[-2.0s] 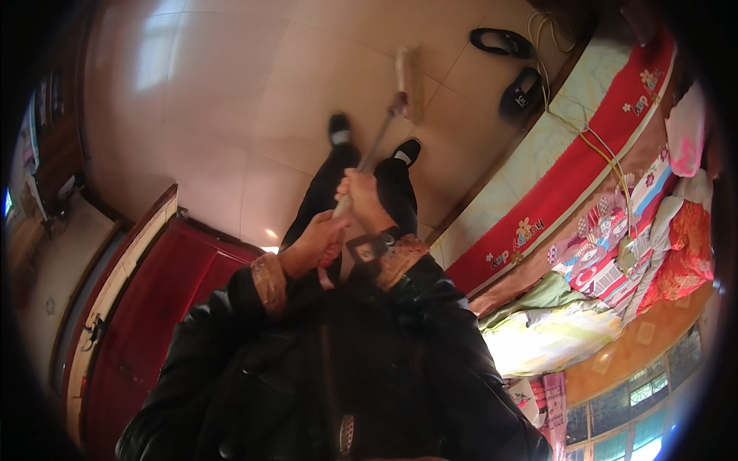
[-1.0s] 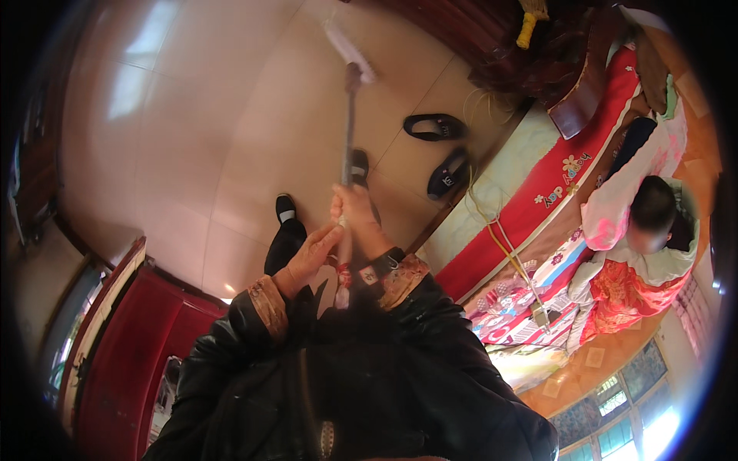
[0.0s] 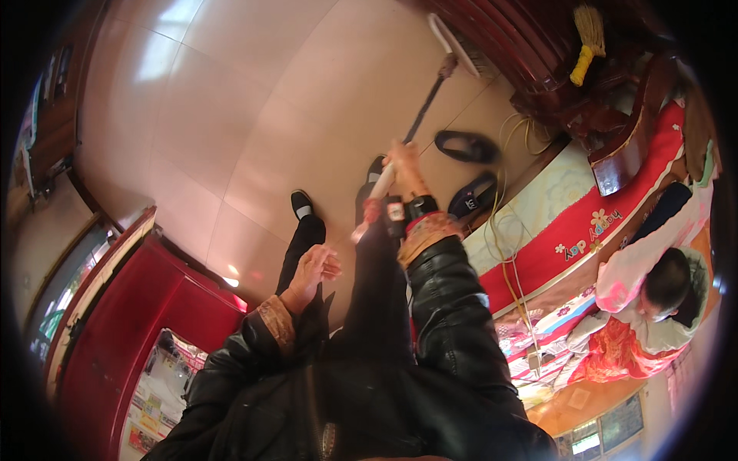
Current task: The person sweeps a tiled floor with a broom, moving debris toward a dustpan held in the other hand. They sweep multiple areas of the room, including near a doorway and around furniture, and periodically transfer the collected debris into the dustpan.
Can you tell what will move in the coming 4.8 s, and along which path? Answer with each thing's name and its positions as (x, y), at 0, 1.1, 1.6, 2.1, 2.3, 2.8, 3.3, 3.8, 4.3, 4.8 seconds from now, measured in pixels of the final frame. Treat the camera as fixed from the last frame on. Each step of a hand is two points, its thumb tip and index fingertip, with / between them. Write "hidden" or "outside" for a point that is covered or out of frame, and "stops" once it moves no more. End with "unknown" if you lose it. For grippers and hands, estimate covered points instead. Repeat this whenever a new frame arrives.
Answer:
long-handled broom: (416, 124) (312, 169) (372, 158) (279, 182) (323, 209) (251, 198) (345, 257) (265, 181) (305, 231) (284, 215)
left hand: (325, 245)/(334, 255) (284, 242)/(308, 250) (298, 257)/(319, 266) (287, 278)/(305, 275) (284, 270)/(308, 282) (261, 271)/(278, 270) (322, 281)/(333, 292) (324, 276)/(340, 283) (283, 287)/(297, 299) (291, 288)/(306, 289)
right hand: (392, 144)/(393, 154) (304, 189)/(308, 201) (351, 169)/(354, 180) (278, 201)/(281, 212) (308, 221)/(309, 232) (254, 216)/(262, 224) (359, 281)/(366, 284) (285, 199)/(289, 203) (299, 240)/(306, 251) (300, 241)/(312, 247)

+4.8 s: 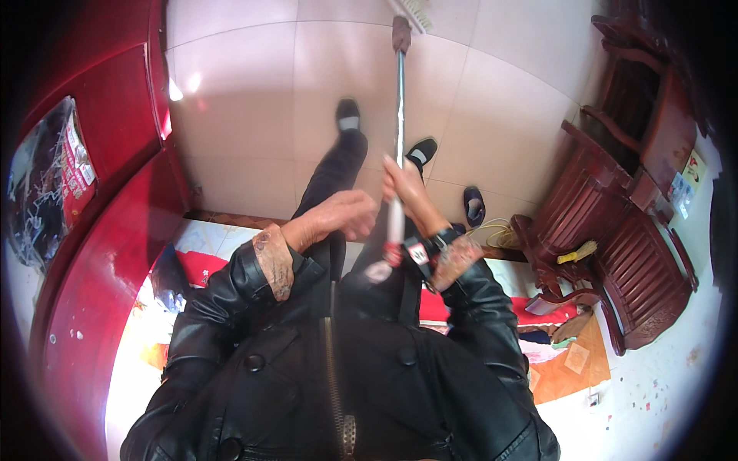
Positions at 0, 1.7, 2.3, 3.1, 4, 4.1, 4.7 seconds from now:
long-handled broom: (400, 124) (292, 143) (355, 54) (425, 14) (287, 25) (258, 43) (204, 59)
left hand: (372, 201)/(373, 210) (311, 192)/(328, 196) (339, 161)/(360, 171) (415, 86)/(420, 102) (328, 95)/(331, 99) (299, 97)/(303, 101) (230, 69)/(229, 74)
right hand: (389, 158)/(392, 173) (304, 180)/(314, 186) (353, 94)/(361, 105) (410, 33)/(415, 50) (298, 70)/(301, 79) (278, 76)/(280, 85) (363, 104)/(363, 110)

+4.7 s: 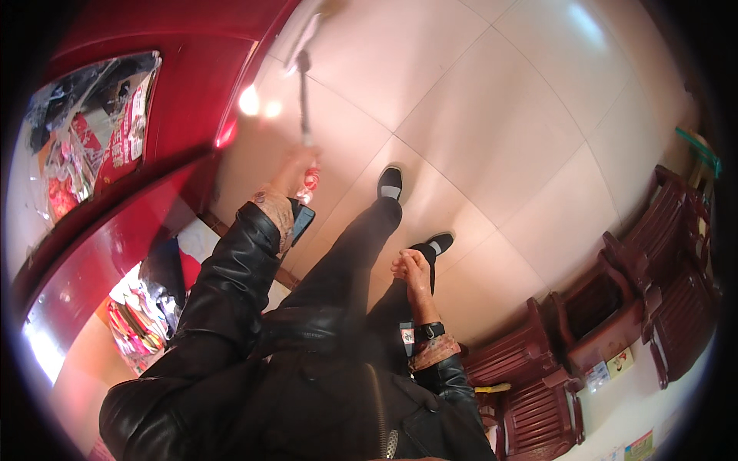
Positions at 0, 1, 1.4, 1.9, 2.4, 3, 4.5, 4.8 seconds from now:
long-handled broom: (304, 118) (418, 184) (466, 181) (448, 218) (473, 223) (512, 144) (503, 194) (513, 240)
left hand: (321, 148)/(317, 152) (424, 257)/(421, 260) (447, 261)/(442, 275) (379, 251)/(374, 258) (377, 245)/(374, 251) (374, 238)/(372, 245) (384, 205)/(378, 209) (412, 201)/(404, 204)
right hand: (403, 251)/(400, 253) (400, 211)/(402, 222) (438, 223)/(441, 232) (440, 255)/(440, 260) (460, 260)/(457, 265) (500, 179)/(496, 189) (480, 219)/(475, 227) (489, 264)/(481, 269)

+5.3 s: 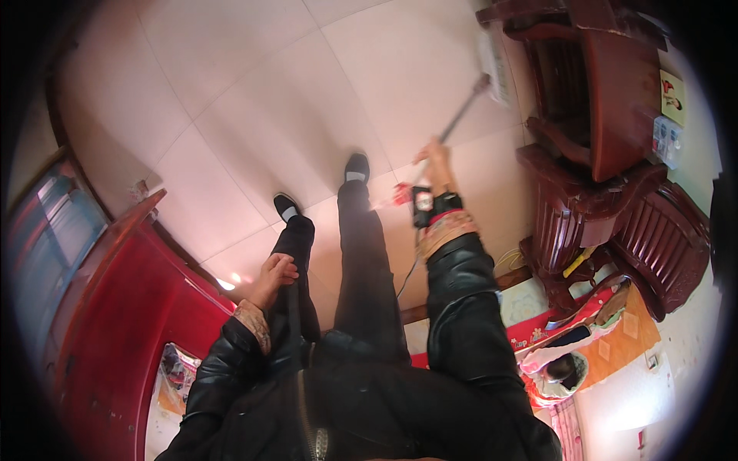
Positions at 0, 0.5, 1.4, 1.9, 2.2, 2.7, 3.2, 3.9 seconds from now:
long-handled broom: (451, 127) (353, 138) (283, 128) (243, 110) (292, 71) (310, 45) (382, 68) (441, 35)
left hand: (285, 256)/(291, 260) (339, 243)/(345, 251) (252, 223)/(273, 230) (238, 209)/(254, 209) (237, 207)/(253, 213) (259, 182)/(274, 190) (269, 168)/(277, 179) (242, 170)/(246, 176)
right hand: (432, 133)/(422, 147) (344, 181)/(339, 195) (277, 158)/(276, 172) (237, 137)/(240, 150) (290, 110)/(289, 126) (300, 70)/(301, 81) (385, 122)/(395, 138) (415, 59)/(413, 74)

